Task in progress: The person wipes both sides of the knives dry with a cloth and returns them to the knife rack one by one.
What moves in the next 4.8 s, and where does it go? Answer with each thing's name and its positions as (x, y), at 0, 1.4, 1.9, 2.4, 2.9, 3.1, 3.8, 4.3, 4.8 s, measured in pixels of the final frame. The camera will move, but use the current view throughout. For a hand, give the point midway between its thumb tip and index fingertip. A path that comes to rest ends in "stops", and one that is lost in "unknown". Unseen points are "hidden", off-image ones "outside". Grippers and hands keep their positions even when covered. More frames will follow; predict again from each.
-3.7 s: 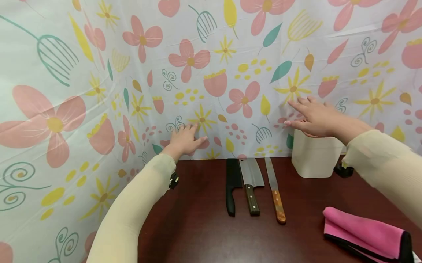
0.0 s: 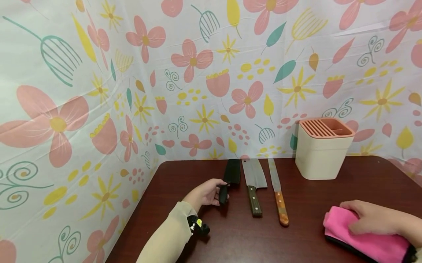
black kitchen knife: (230, 178) (238, 161) (240, 165) (240, 167) (239, 168) (239, 167) (240, 167) (239, 172) (241, 168)
pink cloth with black trim: (364, 235) (283, 132) (241, 120) (233, 134) (234, 136) (235, 139) (239, 154) (240, 160) (242, 166)
left hand: (235, 187) (247, 171) (250, 175) (249, 174) (248, 173) (247, 173) (249, 173) stops
right hand: (349, 215) (284, 124) (248, 116) (240, 131) (241, 133) (241, 137) (245, 152) (248, 158) (250, 162)

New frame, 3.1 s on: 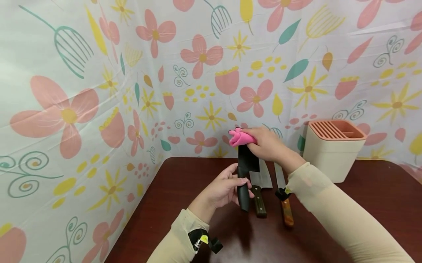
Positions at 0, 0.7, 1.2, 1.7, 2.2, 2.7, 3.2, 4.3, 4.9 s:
pink cloth with black trim: (243, 138) (247, 153) (248, 160) (250, 166) (249, 167) (251, 172) (264, 169) (259, 131) (253, 136)
left hand: (255, 173) (257, 174) (257, 174) (258, 176) (257, 176) (258, 176) (258, 177) (263, 179) (262, 178)
right hand: (249, 136) (253, 152) (256, 158) (258, 162) (257, 164) (256, 169) (263, 161) (261, 127) (255, 133)

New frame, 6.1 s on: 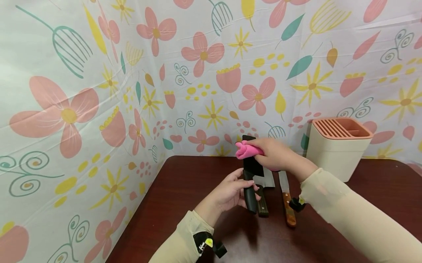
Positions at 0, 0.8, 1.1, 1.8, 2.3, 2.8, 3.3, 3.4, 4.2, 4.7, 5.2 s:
pink cloth with black trim: (250, 151) (253, 164) (255, 168) (257, 174) (261, 175) (274, 171) (268, 135) (266, 133) (252, 136) (249, 143) (251, 154)
right hand: (256, 149) (260, 163) (262, 168) (265, 174) (266, 174) (276, 161) (267, 129) (266, 128) (257, 134) (257, 142) (259, 154)

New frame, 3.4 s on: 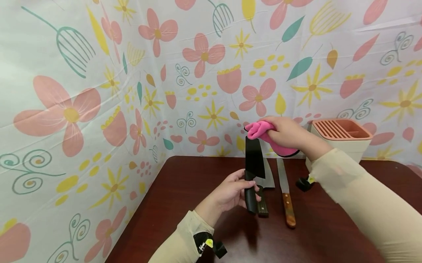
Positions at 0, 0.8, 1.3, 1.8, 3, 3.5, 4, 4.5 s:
pink cloth with black trim: (266, 134) (252, 136) (249, 143) (251, 154) (254, 172) (256, 173) (258, 178) (252, 185)
right hand: (266, 128) (257, 134) (257, 142) (259, 155) (261, 172) (264, 171) (264, 173) (260, 182)

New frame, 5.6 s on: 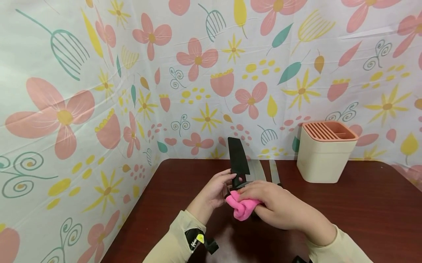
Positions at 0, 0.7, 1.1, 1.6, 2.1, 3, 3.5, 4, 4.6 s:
pink cloth with black trim: (243, 206) (262, 183) (247, 180) (244, 185) (243, 191) (251, 211) (269, 187) (249, 182) (248, 188)
left hand: (245, 172) (249, 173) (252, 176) (250, 179) (247, 174) (245, 171) (249, 173) (254, 178) (253, 180)
right hand: (253, 201) (265, 176) (254, 176) (252, 182) (251, 187) (256, 203) (270, 176) (258, 177) (257, 184)

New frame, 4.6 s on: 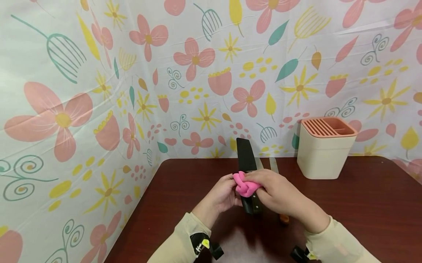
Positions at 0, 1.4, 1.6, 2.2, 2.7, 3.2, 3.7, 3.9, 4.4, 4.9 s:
black kitchen knife: (247, 168) (241, 169) (237, 168) (234, 166) (232, 168) (229, 166) (224, 165) (224, 164) (226, 164) (228, 164)
pink cloth with black trim: (247, 186) (243, 208) (248, 208) (252, 206) (255, 205) (257, 203) (259, 202) (265, 200) (277, 179) (269, 140)
left hand: (252, 178) (244, 171) (241, 170) (236, 171) (237, 174) (240, 171) (238, 173) (238, 173) (240, 173) (244, 172)
right hand: (255, 182) (253, 202) (256, 203) (260, 201) (262, 199) (263, 196) (263, 193) (264, 189) (276, 164) (268, 126)

